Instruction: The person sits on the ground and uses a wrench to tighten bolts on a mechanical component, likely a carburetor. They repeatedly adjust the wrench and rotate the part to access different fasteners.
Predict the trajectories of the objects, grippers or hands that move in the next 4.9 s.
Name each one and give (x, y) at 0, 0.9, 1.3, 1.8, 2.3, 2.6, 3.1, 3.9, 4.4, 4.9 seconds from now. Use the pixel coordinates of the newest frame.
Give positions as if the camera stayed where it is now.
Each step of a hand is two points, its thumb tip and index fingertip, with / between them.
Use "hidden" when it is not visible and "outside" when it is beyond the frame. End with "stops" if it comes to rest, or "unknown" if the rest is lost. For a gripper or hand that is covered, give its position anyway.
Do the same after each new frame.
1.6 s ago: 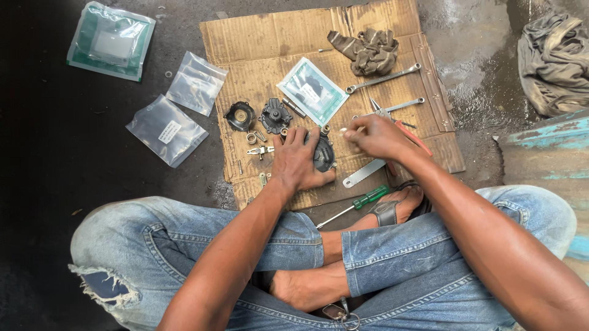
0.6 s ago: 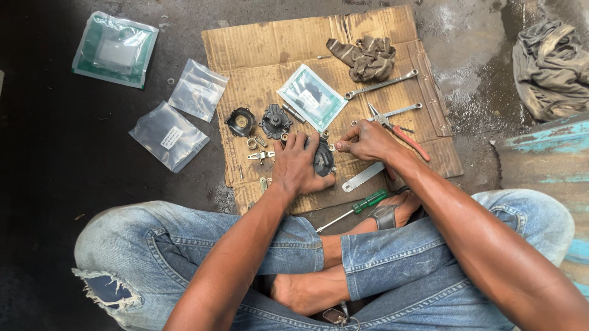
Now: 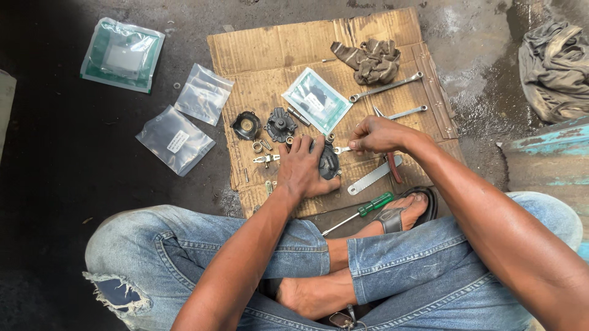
small open-end wrench: (348, 149) (341, 123) (341, 123) (337, 126) (348, 130) (353, 153) (356, 145) (350, 146) stops
right hand: (352, 147)/(355, 150) (338, 143)/(336, 126) (340, 139)/(324, 109) (337, 134)/(318, 115) (343, 143)/(340, 130) (346, 163)/(349, 157) (349, 150)/(357, 147) (337, 149)/(345, 151) (334, 150)/(343, 157) (333, 147)/(340, 156)

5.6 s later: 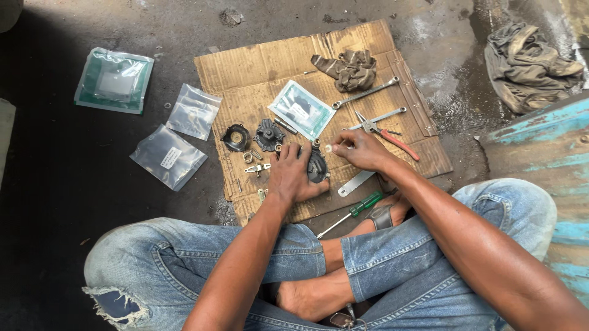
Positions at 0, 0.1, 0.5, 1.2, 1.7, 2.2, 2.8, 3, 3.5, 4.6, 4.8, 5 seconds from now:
small open-end wrench: (343, 148) (340, 150) (337, 154) (338, 156) (344, 158) (349, 161) stops
shorter silver ring wrench: (375, 120) (375, 120) (375, 120) (375, 120) (375, 120) (375, 120) (379, 124) (357, 131) (338, 118) (363, 147) (366, 154) (367, 163)
red-handled pliers: (375, 132) (375, 132) (375, 132) (375, 132) (375, 132) (372, 135) (374, 148) stops
right hand: (331, 147)/(335, 147) (329, 151)/(330, 147) (328, 157)/(336, 158) (325, 156)/(334, 156) (330, 149)/(333, 157) (384, 110)/(387, 119) (335, 125)/(333, 130) (324, 151)/(327, 148) (328, 149)/(325, 144) (333, 153)/(331, 155) stops

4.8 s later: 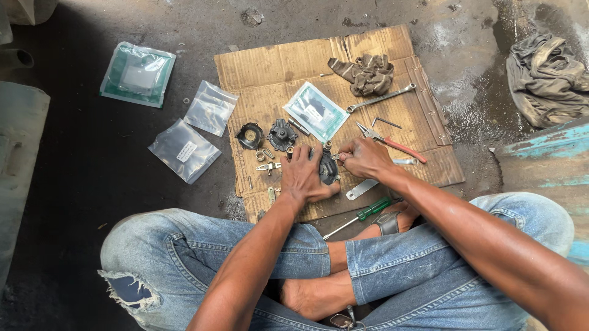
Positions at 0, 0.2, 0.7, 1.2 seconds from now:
shorter silver ring wrench: (376, 160) (377, 169) (368, 190) (360, 122)

